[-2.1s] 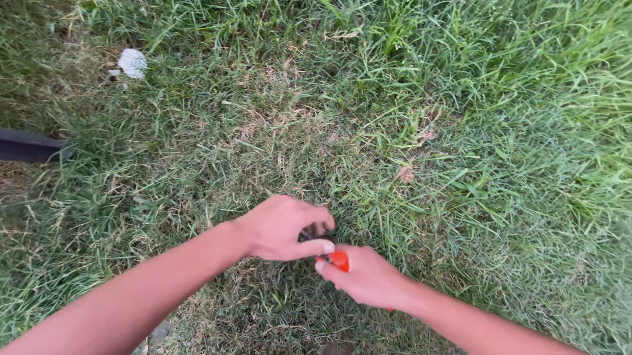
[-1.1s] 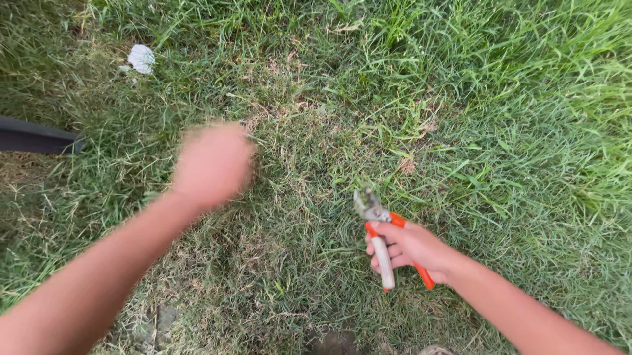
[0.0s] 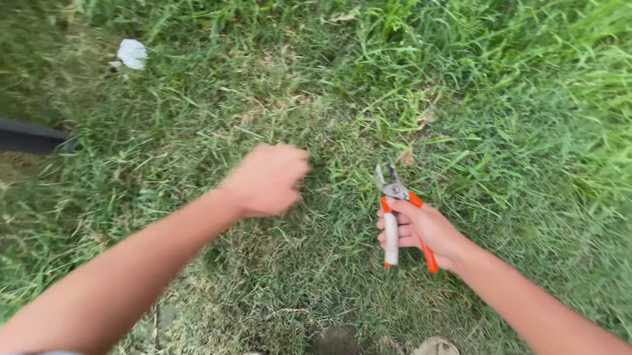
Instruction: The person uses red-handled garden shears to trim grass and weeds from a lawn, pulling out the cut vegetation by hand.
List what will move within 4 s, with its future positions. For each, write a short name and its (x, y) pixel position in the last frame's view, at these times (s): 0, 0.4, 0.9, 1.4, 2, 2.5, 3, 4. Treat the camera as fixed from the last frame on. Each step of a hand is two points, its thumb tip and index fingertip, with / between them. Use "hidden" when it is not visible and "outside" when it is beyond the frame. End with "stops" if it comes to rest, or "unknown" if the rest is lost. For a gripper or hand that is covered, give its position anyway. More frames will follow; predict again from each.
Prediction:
red-handled garden shears: (400, 207) (419, 289) (400, 299) (398, 243) (408, 259) (403, 238) (384, 209) (393, 186)
clump of cut grass: hidden hidden hidden hidden (399, 204) (397, 193) (382, 172) (395, 139)
left hand: (310, 197)/(314, 171) (343, 186)/(329, 203) (346, 192)/(332, 198) (355, 204)/(343, 203) (396, 177)/(393, 158) (376, 170)/(367, 172) (374, 171)/(361, 174) (341, 185)/(342, 182)
right hand: (389, 202)/(382, 215) (431, 252)/(399, 296) (406, 268)/(400, 318) (382, 227)/(382, 249) (394, 251)/(389, 265) (376, 228)/(389, 248) (363, 207)/(365, 217) (372, 170)/(376, 187)

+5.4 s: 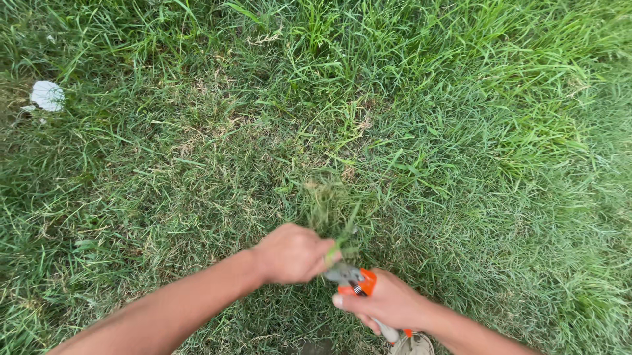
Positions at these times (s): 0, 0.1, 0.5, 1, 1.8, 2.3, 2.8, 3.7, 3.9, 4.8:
red-handled garden shears: (358, 286) (362, 290) (396, 270) (405, 235) (398, 237) (398, 248) (395, 186) (382, 186) (394, 216) (425, 221)
clump of cut grass: (334, 237) (339, 252) (160, 169) hidden hidden hidden hidden hidden hidden hidden
clump of cut grass: hidden hidden hidden hidden hidden hidden hidden (386, 151) (392, 175) (437, 184)
left hand: (339, 256)/(320, 264) (340, 268)/(323, 271) (141, 160)/(148, 187) unknown
right hand: (336, 301)/(357, 315) (342, 312)/(363, 323) (387, 274)/(381, 285) (410, 213)/(384, 232) (392, 220)/(376, 230) (375, 234)/(379, 256) (382, 164)/(381, 185) (366, 171)/(369, 187) (373, 203)/(375, 217) (418, 205)/(406, 214)

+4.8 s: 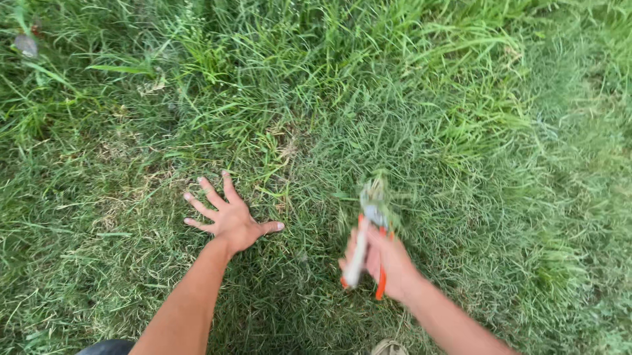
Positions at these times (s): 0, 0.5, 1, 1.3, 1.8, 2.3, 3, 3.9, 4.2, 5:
red-handled garden shears: (370, 237) (369, 217) (388, 185) (388, 240) (367, 181) (378, 237) (363, 221) (326, 169) (328, 180) (349, 184)
clump of cut grass: (376, 195) (381, 176) (407, 145) (398, 192) (378, 135) (385, 197) (361, 178) (327, 126) (334, 130) (358, 132)
right hand: (361, 222)/(350, 233) (351, 193)/(356, 215) (389, 154)/(377, 171) (367, 213)/(372, 232) (357, 151)/(356, 167) (365, 219)/(360, 223) (346, 200)/(343, 215) (314, 139)/(304, 158) (307, 152)/(313, 171) (329, 152)/(340, 166)

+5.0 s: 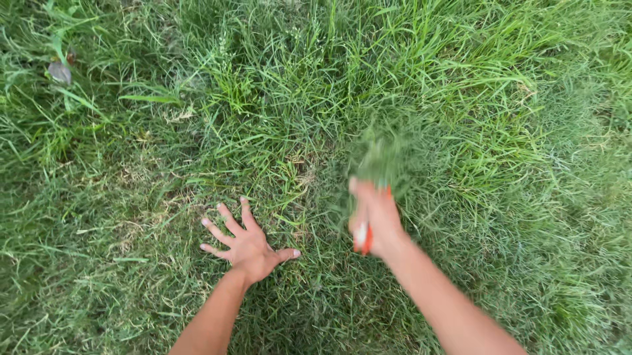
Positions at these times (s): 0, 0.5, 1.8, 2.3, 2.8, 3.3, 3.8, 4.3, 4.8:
red-handled garden shears: (370, 212) (346, 182) (384, 255) (404, 280) (363, 260) (287, 305) (236, 335) (262, 305) (351, 333)
clump of cut grass: (380, 161) (357, 133) (391, 213) (407, 231) (336, 218) (238, 260) (66, 291) hidden hidden
left hand: (297, 253)/(243, 198) (298, 254)/(242, 197) (292, 255)/(239, 198) (294, 252)/(234, 197) (345, 210)/(326, 179) (252, 253)/(237, 271) (74, 283)/(70, 315) outside (231, 271)/(240, 263)
right hand: (351, 180)/(361, 193) (337, 142)/(334, 170) (384, 224)/(360, 243) (371, 252)/(376, 266) (334, 272)/(348, 275) (270, 324)/(271, 322) (223, 354)/outside (252, 319)/(252, 323) (341, 333)/(331, 313)

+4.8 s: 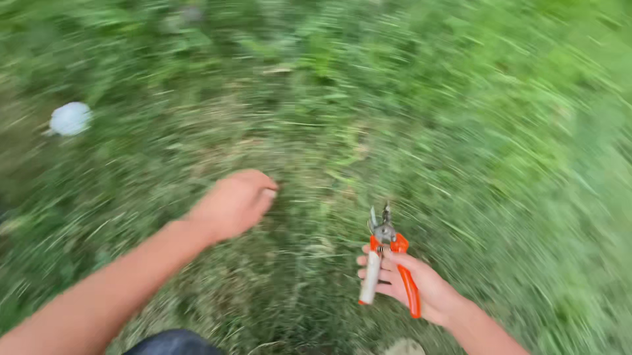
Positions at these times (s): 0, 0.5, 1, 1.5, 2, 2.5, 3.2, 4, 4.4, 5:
red-handled garden shears: (388, 256) (349, 246) (368, 182) (402, 236) (419, 200) (416, 228) (388, 233) (390, 191) (376, 144) (383, 191)
clump of cut grass: hidden hidden hidden (417, 206) (438, 168) (398, 196) (386, 187) (401, 164) (391, 122) (397, 159)
left hand: (269, 195)/(270, 196) (269, 228)/(213, 183) (305, 239)/(263, 170) (318, 244)/(286, 164) (315, 245)/(287, 164) (317, 244)/(288, 164) (312, 252)/(280, 172) (319, 244)/(286, 168) stops
right hand: (383, 252)/(361, 248) (357, 221)/(341, 250) (372, 164)/(357, 175) (400, 219)/(386, 223) (418, 185)/(407, 192) (407, 216)/(393, 224) (384, 213)/(380, 230) (397, 177)/(389, 194) (389, 134)/(369, 134) (395, 175)/(370, 176)

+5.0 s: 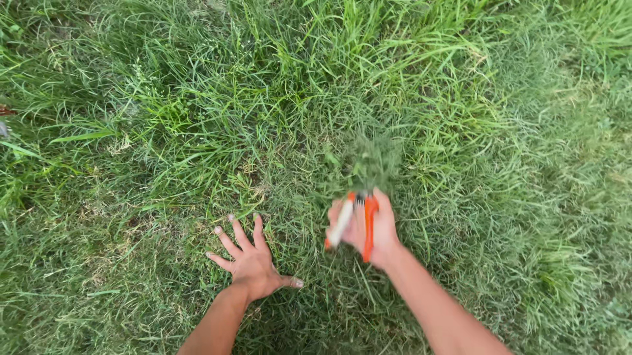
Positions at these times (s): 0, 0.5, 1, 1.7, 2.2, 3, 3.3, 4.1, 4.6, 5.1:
red-handled garden shears: (357, 215) (364, 257) (356, 219) (368, 309) outside (346, 293) (339, 235) (317, 244) (374, 206) (402, 294)
clump of cut grass: (371, 168) (366, 215) (354, 169) (366, 263) (318, 300) hidden hidden hidden hidden hidden
left hand: (304, 285)/(255, 215) (302, 285)/(253, 214) (302, 284)/(254, 213) (283, 259)/(285, 253) (329, 299)/(318, 293) (265, 267)/(228, 216) (280, 292)/(242, 218) (277, 290)/(242, 218) (281, 292)/(238, 216) (281, 293)/(234, 219)
right hand: (372, 188)/(339, 202) (376, 227)/(344, 253) (365, 194)/(346, 219) (384, 281)/(356, 322) (354, 330)/outside (339, 293)/(320, 290) (324, 219)/(318, 231) (294, 232)/(308, 250) (375, 182)/(360, 190) (387, 276)/(383, 291)

